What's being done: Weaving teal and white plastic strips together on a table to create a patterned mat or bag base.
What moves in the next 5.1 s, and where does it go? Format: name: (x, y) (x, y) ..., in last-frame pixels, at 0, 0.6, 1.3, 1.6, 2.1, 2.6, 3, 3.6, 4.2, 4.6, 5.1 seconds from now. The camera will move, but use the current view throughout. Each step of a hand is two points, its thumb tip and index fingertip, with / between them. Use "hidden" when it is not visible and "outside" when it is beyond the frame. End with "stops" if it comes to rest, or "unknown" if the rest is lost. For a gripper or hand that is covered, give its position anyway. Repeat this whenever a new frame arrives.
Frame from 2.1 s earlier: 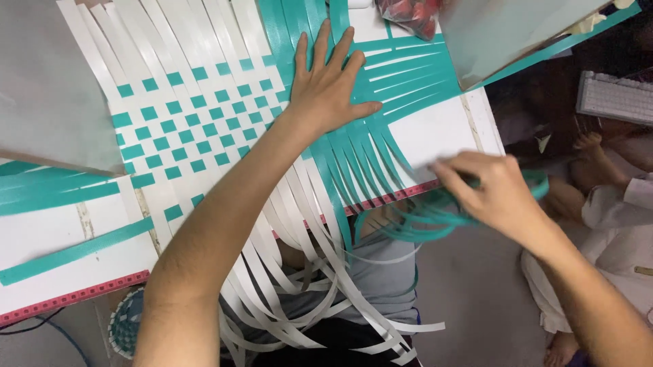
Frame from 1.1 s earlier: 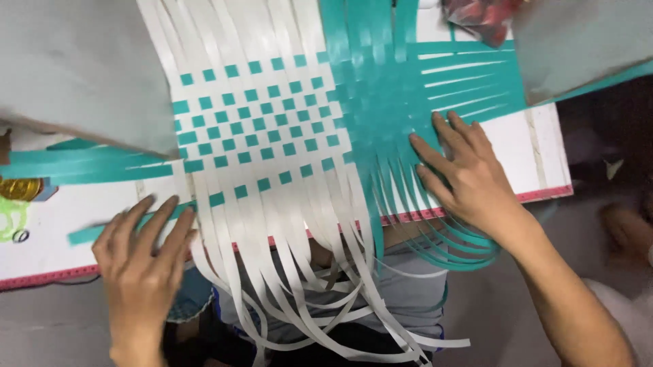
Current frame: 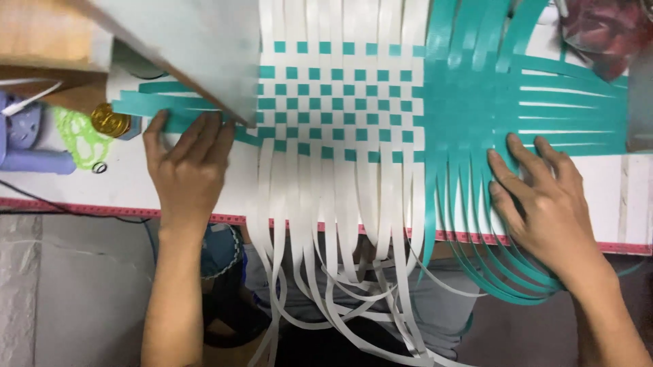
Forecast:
teal plastic strip: (204, 126) (216, 152) stops
left hand: (215, 121)/(226, 129) (289, 168)/(297, 157) (366, 94)/(357, 51) (364, 97)/(352, 56) (371, 96)/(360, 61) (442, 139)/(469, 110) (444, 144)/(463, 114) (442, 144)/(462, 113) (437, 143)/(457, 114) (437, 145)/(457, 114) (431, 146)/(452, 116)
right hand: (495, 189)/(492, 156) (495, 186)/(492, 151) (496, 186)/(492, 151) (494, 184)/(492, 151) (499, 182)/(495, 147) (500, 180)/(495, 149) (509, 177)/(494, 151) (521, 140)/(523, 112) (522, 152)/(524, 136) (526, 136)/(524, 118) (516, 139)/(516, 135)

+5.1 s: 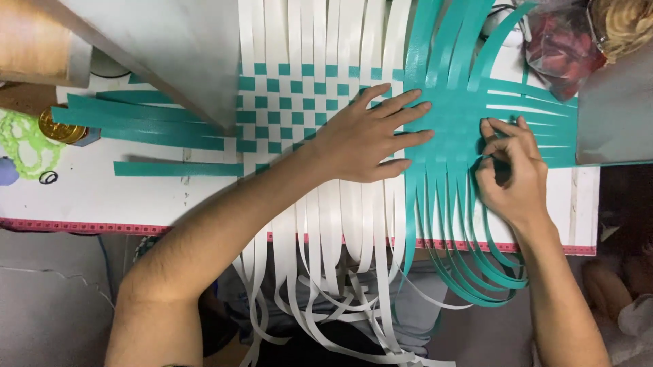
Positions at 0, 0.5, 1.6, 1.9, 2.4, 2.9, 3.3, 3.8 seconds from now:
left hand: (411, 164)/(430, 136) (412, 163)/(432, 135) (252, 190)/(234, 152) (252, 196)/(250, 158) (247, 198)/(263, 153) (267, 180)/(250, 145) (285, 183)/(260, 148) (300, 170)/(296, 135)

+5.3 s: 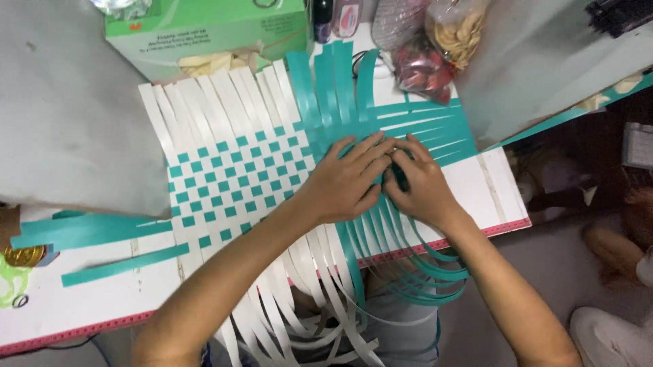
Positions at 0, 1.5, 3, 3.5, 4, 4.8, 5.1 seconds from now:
teal plastic strip: hidden hidden hidden hidden (464, 234) (574, 274) (478, 222)
right hand: (385, 171)/(388, 166) (463, 14)/outside (407, 257)/(406, 257) (406, 255)/(412, 254) (450, 251)/(452, 246) (566, 267)/(560, 241) (468, 232)/(454, 195)

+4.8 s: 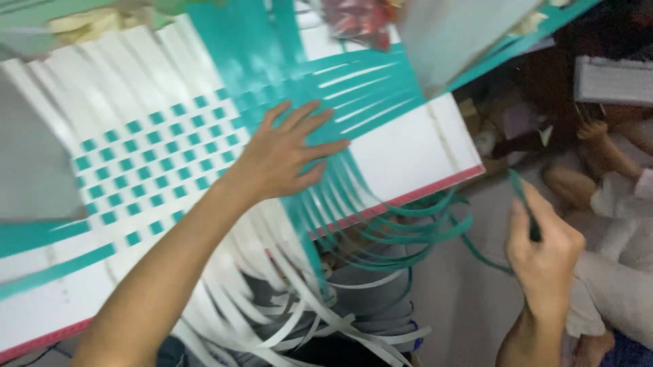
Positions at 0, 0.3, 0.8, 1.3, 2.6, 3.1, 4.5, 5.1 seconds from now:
teal plastic strip: (531, 212) (433, 172) (460, 191) (393, 175) (407, 173) (400, 160) (389, 144) (381, 133)
left hand: (327, 163)/(350, 143) (327, 168)/(349, 150) (325, 168)/(348, 146) (325, 166)/(340, 131) (326, 166)/(341, 137) (325, 167)/(339, 138) (323, 168)/(333, 142) (325, 170)/(338, 136)
right hand: (523, 205)/(517, 180) (425, 184)/(407, 146) (400, 160)/(385, 125) (378, 165)/(376, 140) (387, 157)/(385, 134) (382, 143)/(378, 124) (376, 129)/(368, 125) (372, 125)/(369, 122)

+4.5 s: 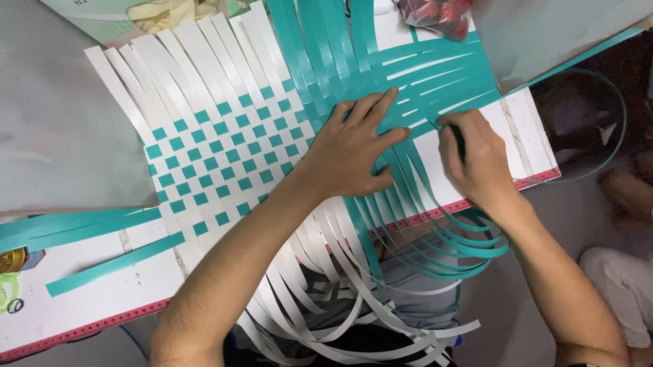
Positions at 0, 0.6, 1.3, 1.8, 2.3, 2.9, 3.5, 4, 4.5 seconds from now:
teal plastic strip: (459, 145) (450, 132) (432, 117) (467, 149) (458, 143) (457, 144) (451, 139) (452, 140) (465, 139)
left hand: (385, 168)/(399, 141) (387, 170)/(405, 135) (400, 146)/(400, 118) (395, 135)/(396, 97) (395, 128)/(400, 79) (389, 116)/(394, 78) (393, 116)/(392, 75) (392, 114)/(392, 75) (393, 116)/(393, 64)
right hand: (445, 129)/(437, 123) (440, 124)/(438, 121) (437, 115)/(444, 110) (470, 160)/(489, 137) (498, 160)/(468, 131) (487, 191)/(470, 142) (487, 173)/(463, 135) (485, 166)/(462, 140) (475, 154)/(477, 144)

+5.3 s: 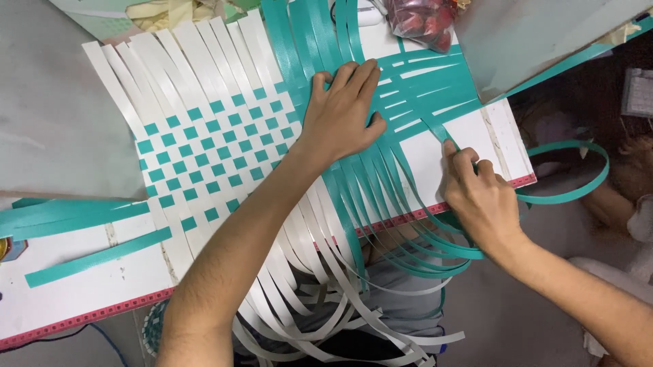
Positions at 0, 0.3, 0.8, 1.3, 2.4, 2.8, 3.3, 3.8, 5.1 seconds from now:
teal plastic strip: (445, 139) (440, 142) (440, 165) (431, 165) (421, 132) (411, 121) (422, 165) (407, 170) (407, 168)
left hand: (377, 111)/(375, 70) (378, 111)/(376, 70) (369, 104)/(373, 71) (369, 105)/(374, 70) (348, 76)/(369, 52) (369, 86)/(375, 59) (384, 76)/(359, 53) (397, 100)/(374, 42) (365, 115)/(390, 87)
right hand: (469, 156)/(454, 142) (476, 169)/(447, 145) (444, 177)/(432, 143) (451, 188)/(425, 154) (451, 172)/(430, 131) (429, 136)/(422, 126) (466, 207)/(431, 170) (451, 214)/(414, 171) (451, 209)/(413, 168)

